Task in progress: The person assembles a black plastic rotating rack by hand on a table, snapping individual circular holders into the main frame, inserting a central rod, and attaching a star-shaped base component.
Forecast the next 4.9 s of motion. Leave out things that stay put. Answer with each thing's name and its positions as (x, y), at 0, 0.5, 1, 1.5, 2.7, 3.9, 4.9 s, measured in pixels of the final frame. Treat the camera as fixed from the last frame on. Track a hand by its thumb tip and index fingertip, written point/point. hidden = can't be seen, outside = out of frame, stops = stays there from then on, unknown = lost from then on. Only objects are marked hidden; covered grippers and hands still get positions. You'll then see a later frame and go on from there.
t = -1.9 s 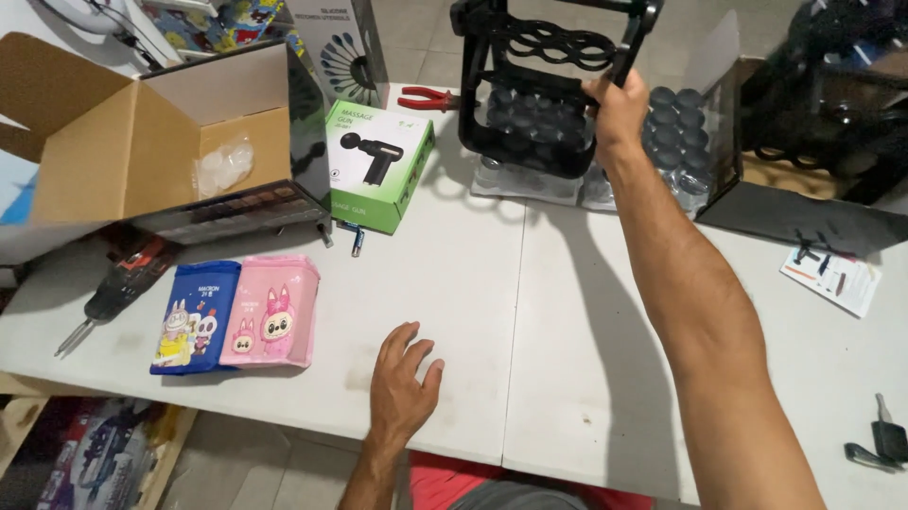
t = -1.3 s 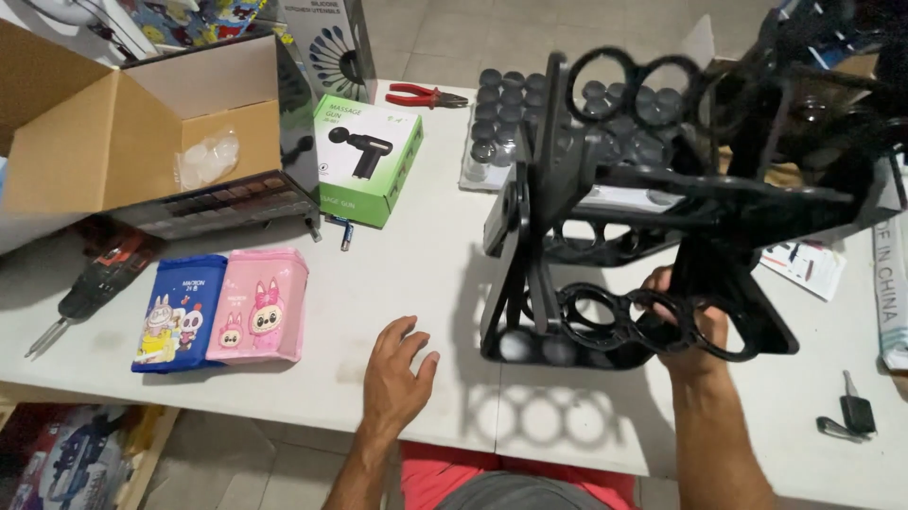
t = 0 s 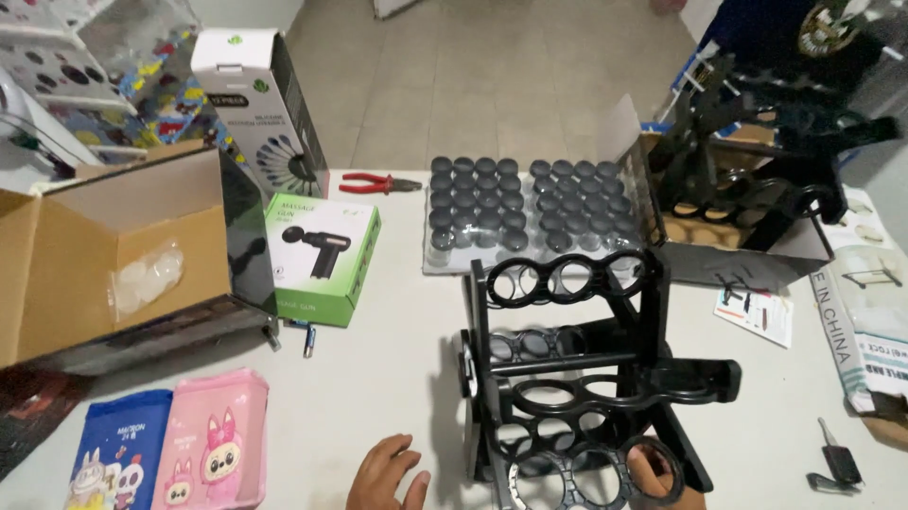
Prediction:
black plastic rotating rack frame: hidden hidden (550, 371) (525, 330) (543, 368) (534, 376) (521, 364)
black three-ring holder: hidden hidden (565, 466) (537, 415) (539, 467) (550, 470) (509, 450)
black three-ring holder: hidden hidden (572, 378) (551, 324) (571, 411) (575, 400) (549, 396)
black three-ring holder: hidden hidden (543, 265) (522, 225) (541, 273) (518, 282) (537, 265)
left hand: (423, 466)/(416, 452) (427, 463)/(423, 458) (410, 464)/(404, 452) (437, 447)/(428, 408) (485, 479)/(468, 452) outside/(491, 467) (433, 496)/(425, 433)

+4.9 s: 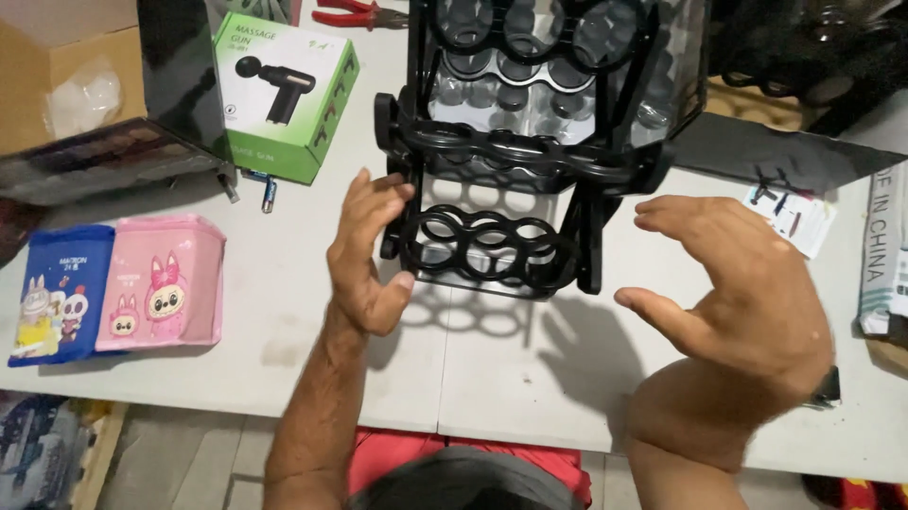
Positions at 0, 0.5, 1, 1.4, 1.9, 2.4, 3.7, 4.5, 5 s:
black plastic rotating rack frame: (514, 149) (520, 139) (511, 147) (509, 146) (515, 148) (510, 155) (550, 122) (553, 132) (552, 138)
black three-ring holder: (490, 238) (488, 230) (486, 232) (487, 234) (494, 253) (516, 381) (495, 313) stops
black three-ring holder: (525, 149) (525, 149) (525, 149) (525, 149) (525, 149) (525, 149) (550, 117) (555, 131) (561, 119)
left hand: (409, 271)/(405, 212) (552, 258)/(574, 208) (557, 260)/(567, 218) (554, 257)/(559, 227) (552, 271)/(561, 235) (573, 429)/(563, 379) (669, 195)/(594, 166) (623, 221)/(634, 123) (442, 140)/(455, 79)
right hand: (616, 288)/(639, 225) (566, 269)/(581, 253) (563, 264)/(580, 249) (567, 258)/(575, 241) (583, 254)/(606, 255) (595, 282)/(613, 235) (616, 187)/(642, 160) (617, 193)/(663, 117) (610, 144)/(646, 83)

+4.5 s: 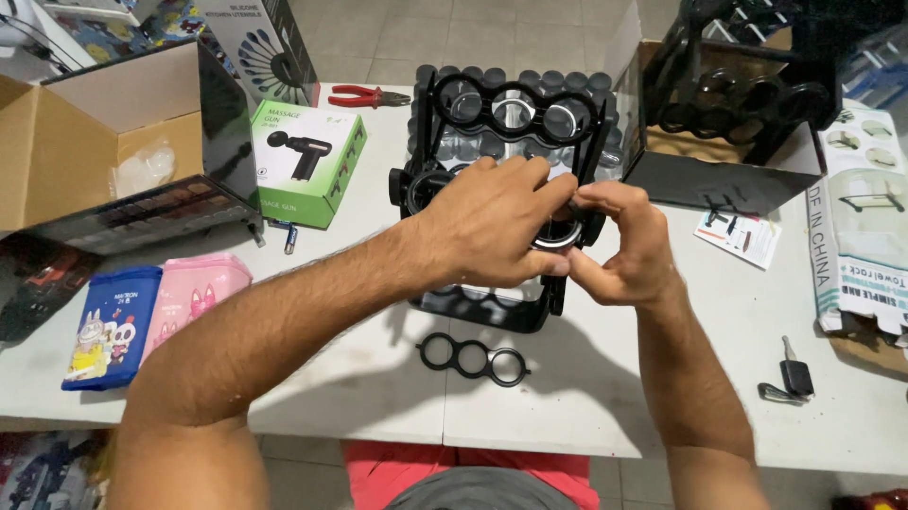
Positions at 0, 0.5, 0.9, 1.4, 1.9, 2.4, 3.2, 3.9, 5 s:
black plastic rotating rack frame: (499, 205) (502, 210) (500, 207) (497, 210) (496, 210) (491, 204) (498, 208) (519, 217) (526, 247)
black three-ring holder: (497, 205) (497, 197) (506, 192) (521, 200) (530, 191) (544, 237) (494, 355) (490, 376) (490, 376)
black three-ring holder: (512, 109) (512, 109) (512, 109) (512, 109) (512, 109) (512, 109) (512, 109) (519, 185) (534, 188)
black three-ring holder: hidden hidden hidden hidden hidden hidden hidden (512, 113) (527, 159)
left hand: (561, 272)/(561, 196) (413, 215)/(421, 171) (431, 214)/(443, 183) (422, 217)/(438, 186) (443, 220)/(440, 195) (436, 220)/(430, 195) (443, 227)/(435, 200) (458, 290)/(457, 271) (462, 200)/(454, 145)
right hand: (554, 250)/(579, 192) (534, 214)/(553, 170) (490, 207)/(462, 168) (491, 231)/(486, 184) (495, 223)/(488, 178) (517, 256)/(501, 224) (449, 381)/(464, 335) (658, 286)/(670, 268) (564, 173)/(555, 146)

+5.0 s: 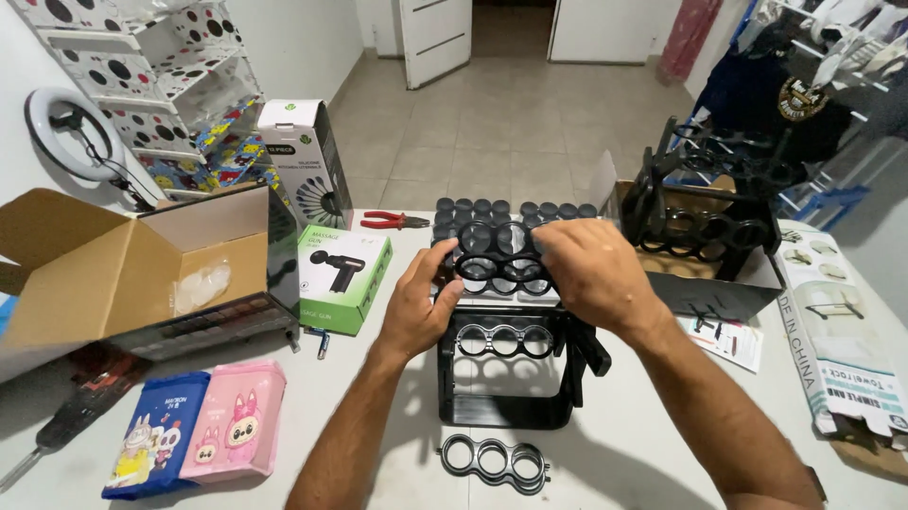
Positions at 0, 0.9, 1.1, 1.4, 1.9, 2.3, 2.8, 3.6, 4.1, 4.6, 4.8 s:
black plastic rotating rack frame: (514, 319) (507, 324) (507, 323) (510, 322) (493, 326) stops
black three-ring holder: (518, 271) (510, 286) (513, 288) (512, 291) (512, 286) (516, 302) (513, 298) (508, 299) (505, 300) (503, 285) (502, 285)
left hand: (460, 280)/(453, 238) (464, 282)/(454, 279) (461, 278)/(455, 285) (465, 279)/(456, 283) (531, 305)/(528, 254) (544, 329)/(558, 284) (541, 323)/(552, 286) (537, 330)/(555, 296) (536, 329)/(553, 292) (570, 323)/(567, 288) (562, 319)/(567, 285)
right hand: (540, 258)/(532, 238) (462, 317)/(473, 282) (457, 317)/(472, 287) (474, 322)/(471, 258) (563, 309)/(565, 267) (563, 316)/(576, 300) (563, 315)/(573, 300) (559, 323)/(572, 309) (553, 322)/(566, 304) (561, 311)/(580, 283) (561, 312)/(593, 257)

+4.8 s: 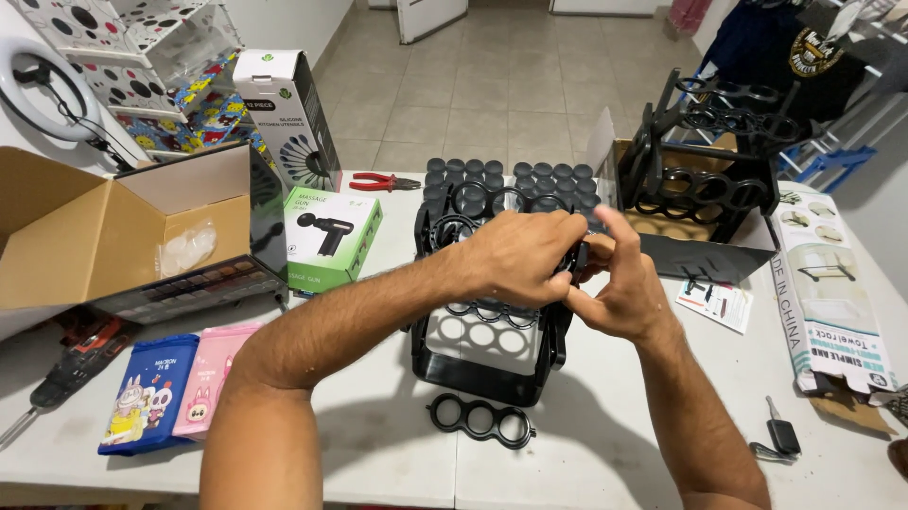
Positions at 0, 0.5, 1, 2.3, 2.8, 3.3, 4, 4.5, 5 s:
black plastic rotating rack frame: (497, 295) (497, 291) (495, 295) (497, 303) (493, 289) (490, 270) (486, 261) (488, 255) (486, 251)
black three-ring holder: (504, 246) (507, 244) (506, 246) (498, 319) (459, 478) (464, 409) (455, 363) stops
black three-ring holder: (508, 205) (508, 205) (508, 205) (508, 205) (494, 213) (486, 200) (469, 182) (471, 212) (470, 215)
black three-ring holder: hidden hidden hidden hidden hidden (487, 224) (479, 212) (491, 170) (501, 165)
left hand: (566, 282)/(572, 246) (569, 279)/(566, 249) (556, 283)/(569, 236) (514, 321)/(554, 306) (465, 486)/(515, 448) (489, 449)/(507, 400) (454, 216)/(426, 164) (464, 240)/(443, 198) (460, 234)/(441, 204)
right hand: (565, 275)/(600, 217) (564, 271)/(577, 211) (564, 277)/(583, 211) (564, 296)/(579, 239) (559, 297)/(581, 244) (555, 277)/(569, 227) (481, 196)/(471, 170) (463, 250)/(457, 201) (445, 248)/(459, 213)

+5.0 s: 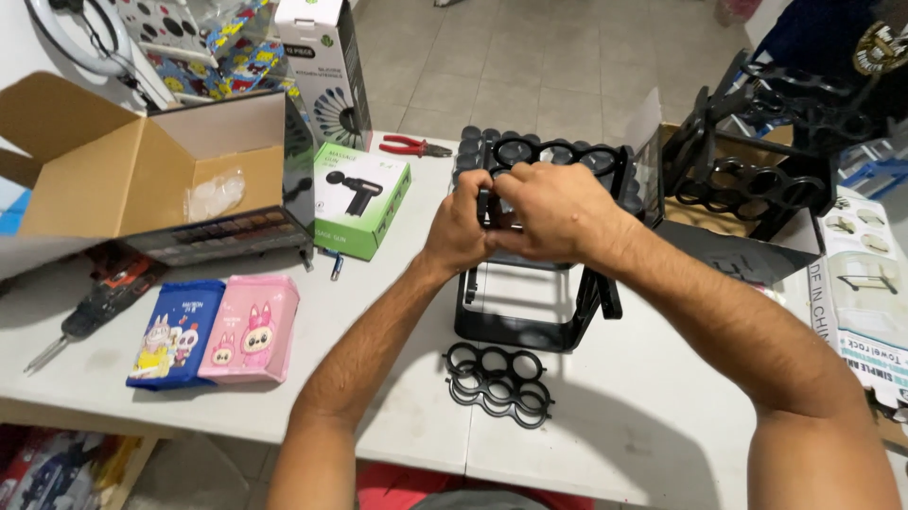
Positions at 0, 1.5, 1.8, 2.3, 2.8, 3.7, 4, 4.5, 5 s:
black three-ring holder: (546, 215) (563, 217) (554, 216) (558, 220) (555, 227) (488, 357) stops
black three-ring holder: (555, 156) (555, 156) (555, 156) (555, 156) (555, 156) (555, 156) (565, 174) (560, 234) (547, 236)
left hand: (508, 227)/(493, 193) (492, 218)/(492, 189) (503, 227)/(491, 167) (574, 260)/(615, 189) (559, 253)/(603, 200) (496, 409)/(506, 367) (450, 382)/(462, 361) (504, 243)/(502, 196) (499, 204)/(499, 205)
right hand: (492, 241)/(510, 204) (486, 238)/(489, 219) (525, 250)/(504, 178) (621, 240)/(628, 205) (615, 253)/(621, 224) (614, 254)/(622, 220) (603, 285)/(614, 255) (571, 353)/(571, 318) (492, 249)/(496, 196)

